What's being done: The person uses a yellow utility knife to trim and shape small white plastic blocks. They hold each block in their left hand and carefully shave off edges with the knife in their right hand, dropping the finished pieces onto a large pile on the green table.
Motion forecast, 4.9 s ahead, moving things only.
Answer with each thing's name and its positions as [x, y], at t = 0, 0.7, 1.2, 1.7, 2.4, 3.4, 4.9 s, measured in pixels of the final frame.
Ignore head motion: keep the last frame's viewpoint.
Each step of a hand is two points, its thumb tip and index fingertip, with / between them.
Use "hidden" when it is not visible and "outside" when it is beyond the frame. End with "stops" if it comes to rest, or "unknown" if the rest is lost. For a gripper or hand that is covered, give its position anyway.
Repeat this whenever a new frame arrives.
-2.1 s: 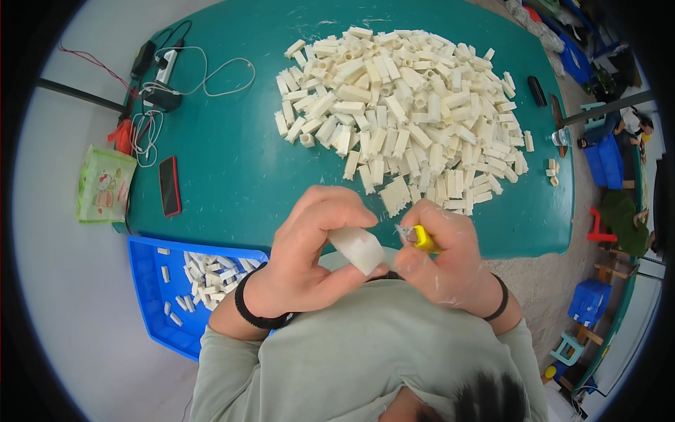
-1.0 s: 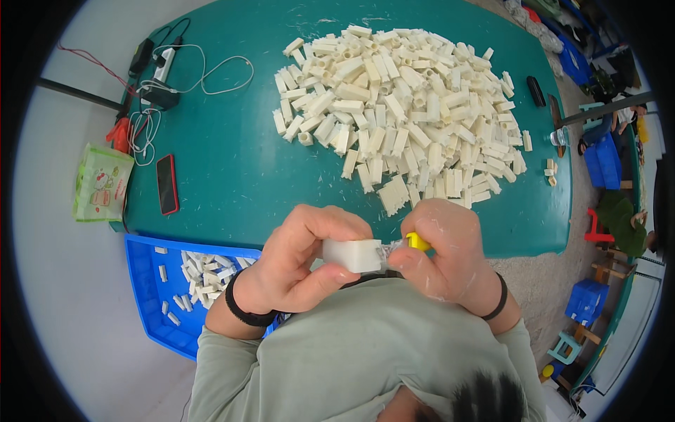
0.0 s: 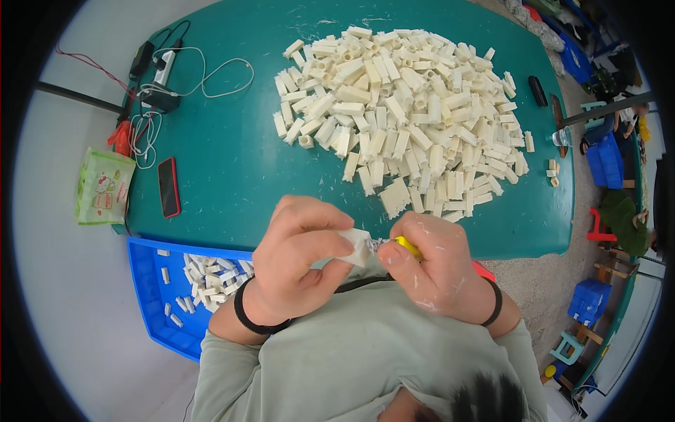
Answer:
yellow utility knife: [404, 246] hidden hidden [422, 213] [422, 260] [409, 246] [395, 251]
white plastic block: [306, 141] [306, 141] [306, 139] [340, 188] [353, 231] [369, 212] [296, 231]
left hand: [349, 247]/[346, 243] [213, 253]/[203, 238] [308, 154]/[301, 138] [360, 230]/[325, 180] [353, 247]/[344, 240] [351, 252]/[345, 246] [348, 247]/[315, 217]
right hand: [374, 254]/[404, 252] [409, 190]/[419, 209] [429, 184]/[436, 197] [384, 233]/[401, 206] [389, 275]/[411, 246] [375, 259]/[401, 241] [362, 260]/[390, 248]

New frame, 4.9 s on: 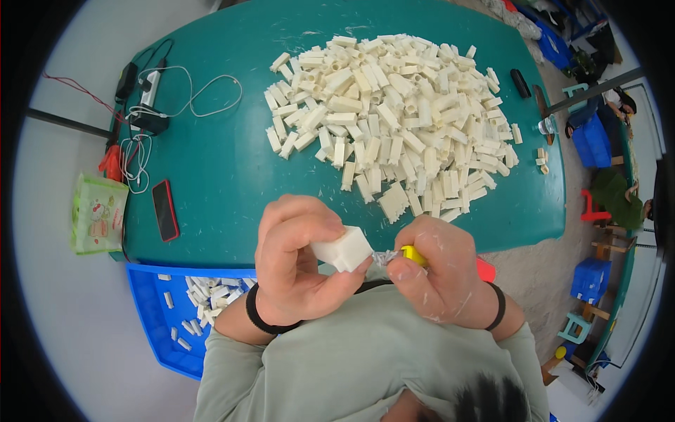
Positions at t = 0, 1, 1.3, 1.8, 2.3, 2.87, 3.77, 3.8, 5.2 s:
yellow utility knife: [410, 254] [426, 214] [431, 228] [426, 245] [423, 248] [426, 220] [412, 221] [413, 220] [437, 201]
white plastic block: [343, 249] [396, 294] [369, 238] [372, 248] [371, 256] [362, 265] [305, 226] [290, 224] hidden
left hand: [365, 256]/[337, 231] [396, 289]/[400, 262] [391, 263]/[377, 213] [379, 275]/[370, 227] [371, 282]/[369, 239] [367, 304]/[370, 257] [321, 243]/[312, 226] [302, 238]/[294, 221] [382, 210]/[372, 154]
right hand: [382, 266]/[405, 252] [400, 223]/[420, 222] [409, 240]/[425, 234] [401, 262]/[422, 245] [397, 265]/[422, 245] [399, 230]/[423, 223] [389, 223]/[404, 232] [392, 221]/[405, 230] [411, 212]/[417, 201]

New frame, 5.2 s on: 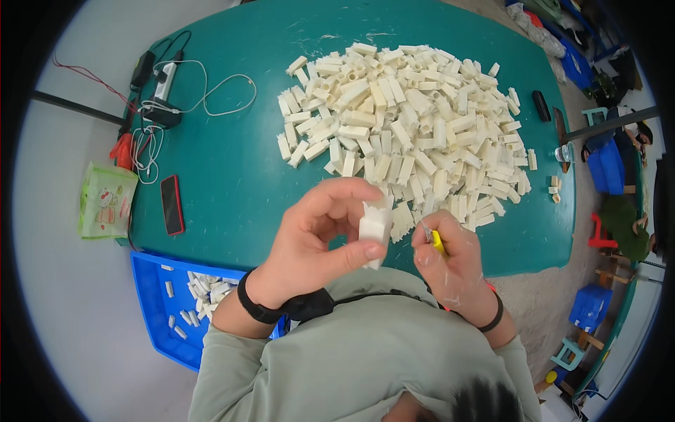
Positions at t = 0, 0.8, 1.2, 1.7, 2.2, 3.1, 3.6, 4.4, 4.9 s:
yellow utility knife: [437, 242] [447, 294] [433, 311] [409, 312] [412, 298] [454, 279] [446, 282] [413, 291] [413, 293]
white plastic block: [374, 232] [393, 276] [399, 270] [394, 262] [380, 250] [397, 281] [387, 259] [349, 288] [349, 292]
left hand: [378, 249]/[374, 192] [360, 306]/[359, 281] [365, 305]/[359, 304] [361, 304]/[363, 305] [357, 299]/[361, 297] [362, 307]/[352, 304] [353, 274]/[363, 233] [367, 297]/[343, 274] [373, 296]/[341, 277]
right hand: [408, 252]/[417, 237] [403, 283]/[422, 254] [405, 324]/[423, 298] [381, 322]/[402, 307] [380, 306]/[406, 293] [417, 283]/[419, 254] [396, 281]/[416, 240] [386, 302]/[406, 290] [381, 306]/[406, 290]

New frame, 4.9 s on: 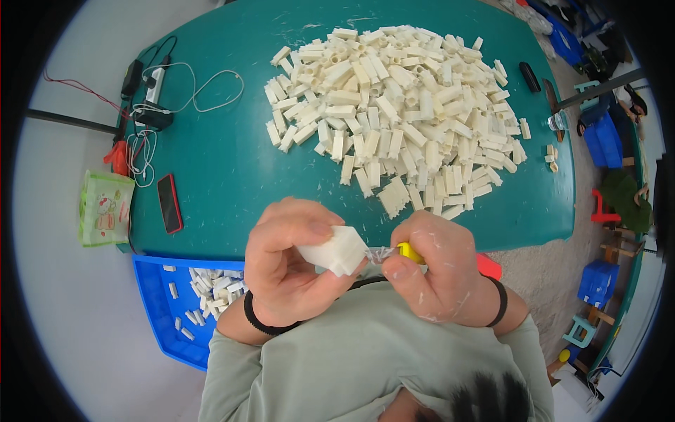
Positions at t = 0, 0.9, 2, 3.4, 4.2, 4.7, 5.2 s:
yellow utility knife: [406, 251] [407, 246] [402, 256] [398, 243] [389, 198] [401, 197] [413, 196]
white plastic block: [306, 132] [306, 132] [306, 132] [306, 132] [306, 132] [308, 127] [344, 191]
left hand: [364, 257]/[323, 230] [358, 277]/[339, 240] [342, 280]/[329, 225] [342, 247]/[331, 242] [217, 254]/[206, 240] [309, 138]/[303, 128] [346, 212]/[347, 154]
right hand: [373, 267]/[399, 249] [373, 258]/[402, 240] [372, 274]/[397, 253] [368, 256]/[395, 246] [387, 199]/[400, 210] [423, 188]/[429, 198] [386, 207]/[399, 199]

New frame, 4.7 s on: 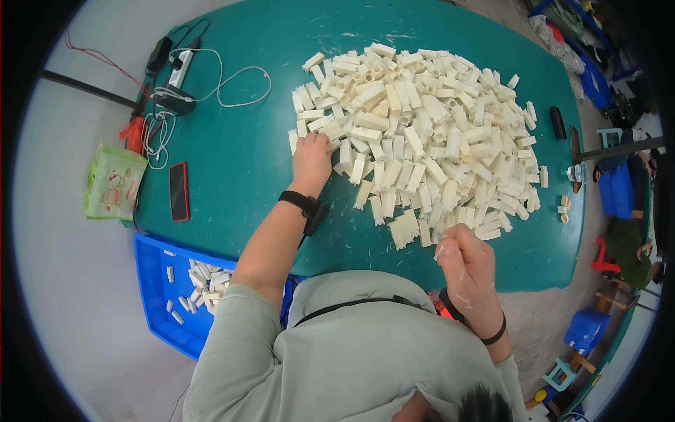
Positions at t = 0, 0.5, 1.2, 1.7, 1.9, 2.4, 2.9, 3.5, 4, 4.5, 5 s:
yellow utility knife: [414, 251] [425, 253] [462, 289] [410, 306] [411, 306] [420, 298] [452, 297] [413, 309] stops
white plastic block: [331, 145] [362, 258] [389, 283] [399, 298] [405, 297] [406, 303] [397, 292] [345, 340] [355, 343] [365, 344] [359, 341]
left hand: [331, 154]/[326, 142] [360, 261]/[370, 203] [357, 287]/[364, 269] [365, 300]/[367, 287] [368, 298]/[369, 288] [367, 301]/[365, 290] [362, 294]/[357, 255] [366, 313]/[343, 286] [370, 310]/[343, 295] [368, 320]/[356, 306] [363, 326]/[358, 298]
right hand: [436, 243]/[439, 250] [399, 261]/[411, 250] [431, 282]/[442, 257] [384, 316]/[400, 302] [384, 317]/[401, 302] [389, 306]/[409, 290] [400, 298]/[423, 263] [385, 318]/[403, 304] [379, 318]/[406, 306] [383, 306]/[412, 295] [381, 320]/[411, 304]

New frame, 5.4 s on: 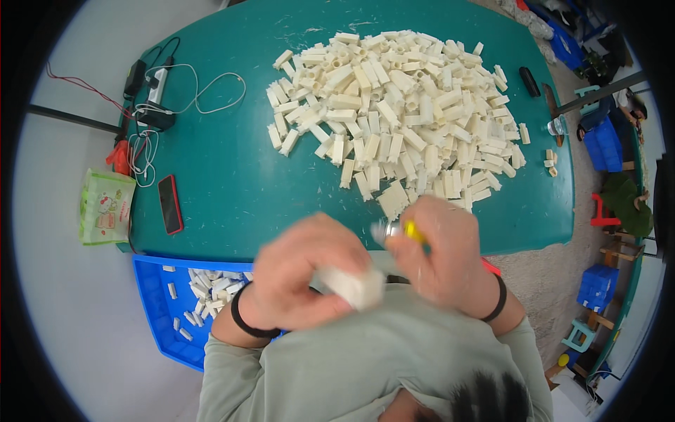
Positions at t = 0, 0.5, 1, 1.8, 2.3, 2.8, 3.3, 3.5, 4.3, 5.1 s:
yellow utility knife: [411, 230] [412, 262] [423, 220] [403, 252] [409, 229] [402, 241] [398, 238] [397, 212] hidden [398, 228]
white plastic block: [352, 285] [347, 265] [364, 289] [339, 244] [340, 269] [332, 248] [344, 245] [326, 274] hidden hidden
white plastic block: [289, 141] [289, 141] [289, 141] [289, 141] [289, 141] [289, 141] [289, 141] [289, 141] [290, 135] [316, 233]
left hand: [367, 303]/[359, 274] [364, 282]/[356, 241] [371, 298]/[367, 267] [360, 267]/[345, 219] [358, 294]/[348, 256] [347, 263]/[332, 230] [350, 249]/[337, 243] [327, 269]/[313, 252] [297, 148]/[287, 135] [354, 254]/[340, 206]
right hand: [380, 245]/[409, 232] [383, 276]/[409, 257] [396, 227]/[415, 224] [372, 270]/[396, 248] [381, 240]/[409, 224] [376, 252]/[395, 245] [372, 240]/[396, 239] [374, 213]/[395, 221] [420, 177]/[422, 191] [375, 242]/[392, 233]

